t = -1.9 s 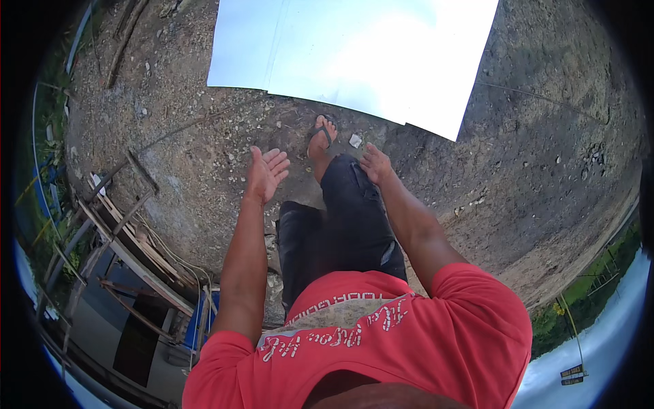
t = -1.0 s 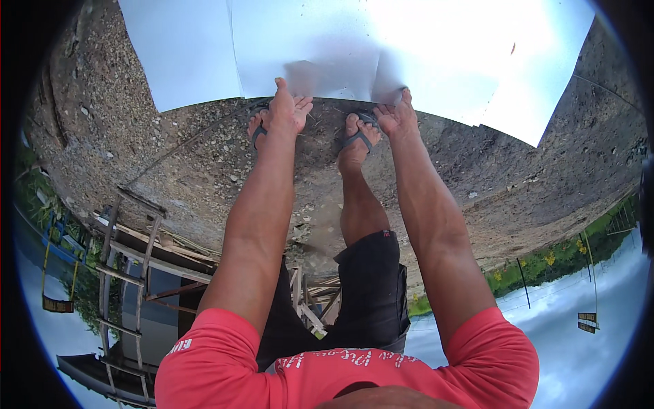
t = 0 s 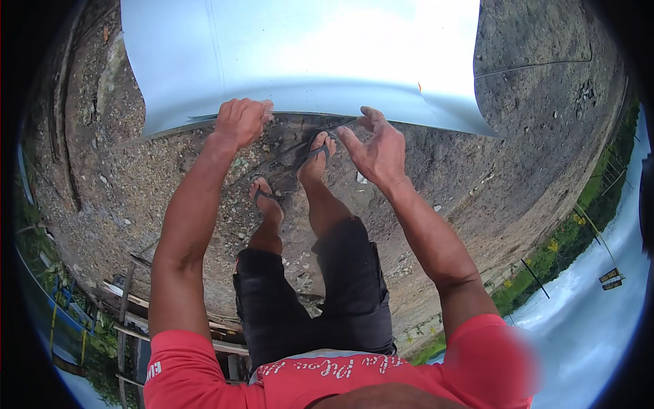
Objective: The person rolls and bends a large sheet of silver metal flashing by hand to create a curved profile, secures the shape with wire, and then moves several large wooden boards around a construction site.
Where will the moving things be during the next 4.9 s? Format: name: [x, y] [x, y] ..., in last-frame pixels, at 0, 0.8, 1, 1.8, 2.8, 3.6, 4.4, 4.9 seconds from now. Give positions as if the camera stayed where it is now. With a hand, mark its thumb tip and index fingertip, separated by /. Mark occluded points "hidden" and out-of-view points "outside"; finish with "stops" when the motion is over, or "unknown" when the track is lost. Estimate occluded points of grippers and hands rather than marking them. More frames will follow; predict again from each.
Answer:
large silver metal flashing sheet: [307, 56] [314, 11] [306, 7] outside outside outside outside outside
left hand: [266, 114]/[266, 108] [285, 83]/[300, 31] [284, 73]/[305, 25] [288, 74]/[298, 27] [312, 39]/[304, 52] [293, 9]/[276, 51] outside/[267, 34] outside/[256, 8]
right hand: [348, 124]/[365, 104] [318, 8]/[317, 0] [323, 3]/outside [324, 58]/[324, 14] [319, 23]/[327, 20] [301, 1]/[319, 12] outside [352, 18]/outside

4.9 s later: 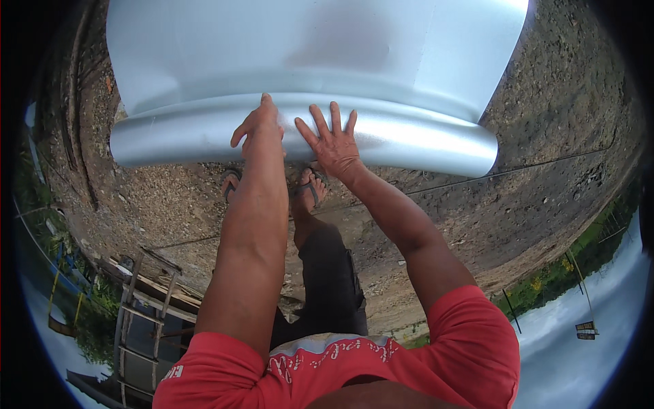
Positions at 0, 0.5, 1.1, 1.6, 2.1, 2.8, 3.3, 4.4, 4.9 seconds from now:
large silver metal flashing sheet: [307, 97] [311, 88] [251, 80] [240, 60] [232, 52] [223, 32] [218, 23] outside outside
left hand: [265, 97]/[231, 143] [264, 155]/[214, 134] [240, 90]/[188, 118] [229, 73]/[179, 89] [224, 114]/[230, 52] [225, 109]/[235, 40] [232, 87]/[242, 28] [216, 58]/outside [208, 5]/outside
right hand: [318, 159]/[298, 120] [307, 149]/[282, 96] [326, 112]/[314, 58] [274, 116]/[260, 54] [270, 82]/[265, 18] [277, 61]/[267, 8] [296, 67]/[269, 3] outside outside

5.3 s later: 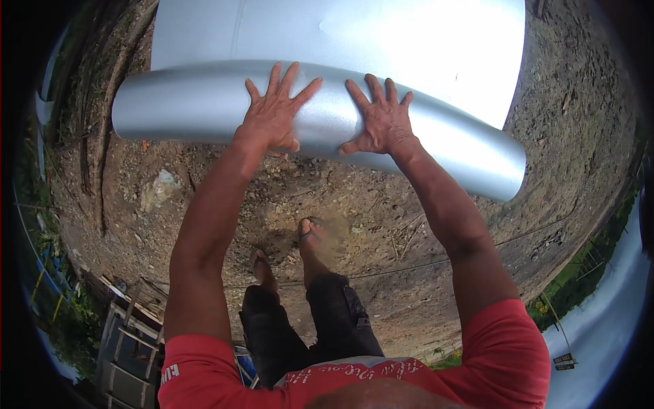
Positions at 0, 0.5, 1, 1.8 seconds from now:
large silver metal flashing sheet: [327, 90] [330, 47] [320, 27] outside
left hand: [289, 150]/[320, 87] [316, 105]/[354, 49] [318, 98]/[353, 44] [330, 23]/outside
right hand: [348, 150]/[352, 84] [368, 87]/[375, 40] [369, 92]/[371, 31] [365, 10]/outside

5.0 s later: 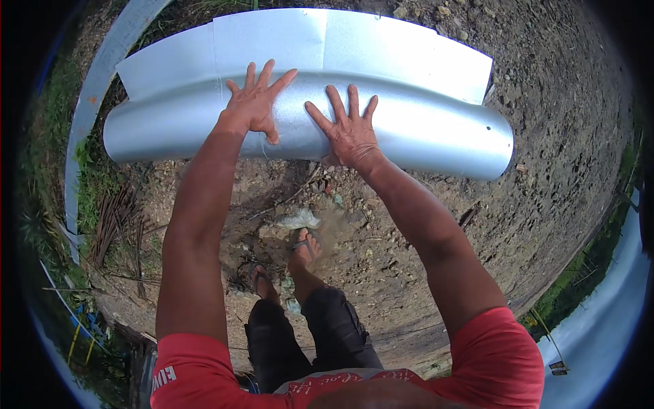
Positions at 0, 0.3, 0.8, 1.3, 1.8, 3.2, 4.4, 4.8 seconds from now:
large silver metal flashing sheet: [312, 102] [304, 84] [289, 62] [280, 51] [271, 51] [281, 96] [241, 83] [242, 102]
left hand: [273, 140]/[295, 74] [277, 145]/[286, 85] [266, 99]/[301, 39] [249, 101]/[289, 42] [241, 97]/[284, 40] [260, 147]/[280, 128] [261, 137]/[284, 109] [269, 151]/[283, 122]
right hand: [332, 163]/[311, 107] [336, 123]/[315, 61] [340, 124]/[301, 68] [348, 98]/[303, 44] [344, 95]/[301, 46] [346, 108]/[302, 61] [314, 113]/[278, 59] [309, 124]/[270, 71]

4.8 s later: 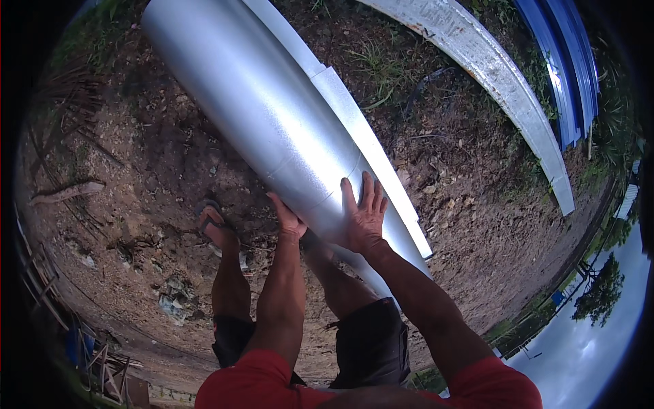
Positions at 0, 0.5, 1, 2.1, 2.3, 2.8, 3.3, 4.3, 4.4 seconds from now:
large silver metal flashing sheet: [301, 148] [339, 161] [357, 168] [371, 162] [365, 166] [369, 168] [364, 172] [346, 171] [351, 166]
thin metal tie wire: hidden hidden hidden hidden hidden [426, 138] [441, 165] hidden hidden
left hand: [278, 195]/[306, 184] [340, 194]/[335, 200] [348, 221]/[344, 215] [346, 191]/[355, 190] [342, 195]/[351, 192] [342, 196]/[352, 195] [346, 203]/[358, 201] [331, 200]/[343, 199] [330, 201]/[342, 200]
right hand: [341, 234]/[357, 179] [372, 221]/[386, 154] [385, 220]/[401, 149] [445, 154]/[445, 142] [439, 142]/[443, 135] [423, 140]/[426, 139] [447, 166]/[449, 170] [552, 190]/[553, 194] [547, 190]/[548, 192]

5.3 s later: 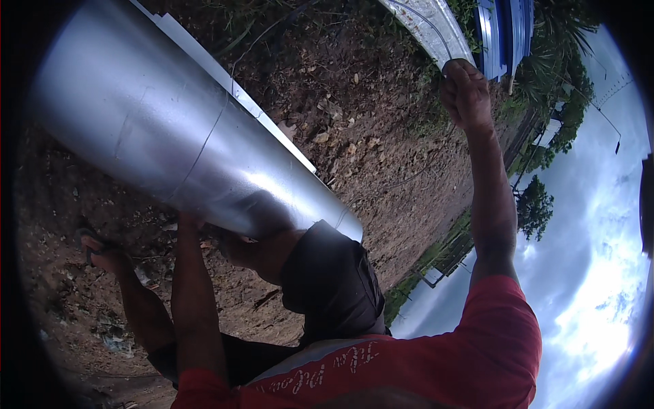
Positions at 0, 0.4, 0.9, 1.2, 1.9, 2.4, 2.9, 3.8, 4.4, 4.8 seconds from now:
large silver metal flashing sheet: [184, 133] [177, 138] [186, 140] [188, 139] [189, 134] [185, 136] [192, 135] [150, 137] stops
thin metal tie wire: [291, 18] [305, 20] [359, 41] [304, 27] [293, 32] [283, 68] [248, 95] [186, 215] [162, 205] [141, 198]
left hand: [181, 194]/[193, 190] [178, 197]/[189, 191] [183, 194]/[193, 187] [186, 192]/[197, 185] [189, 184]/[199, 176] [187, 180]/[196, 170] [205, 204]/[195, 201] [192, 206]/[195, 217] [166, 190]/[168, 212] [145, 170]/[179, 199]
right hand: [455, 64]/[450, 73] [467, 66]/[465, 77] [524, 82]/[519, 92] [503, 70]/[496, 79] [421, 75]/[417, 73] [337, 66]/[323, 64] [266, 93]/[260, 91] [198, 188]/[197, 191] [171, 251]/[172, 240] [155, 220]/[187, 245]

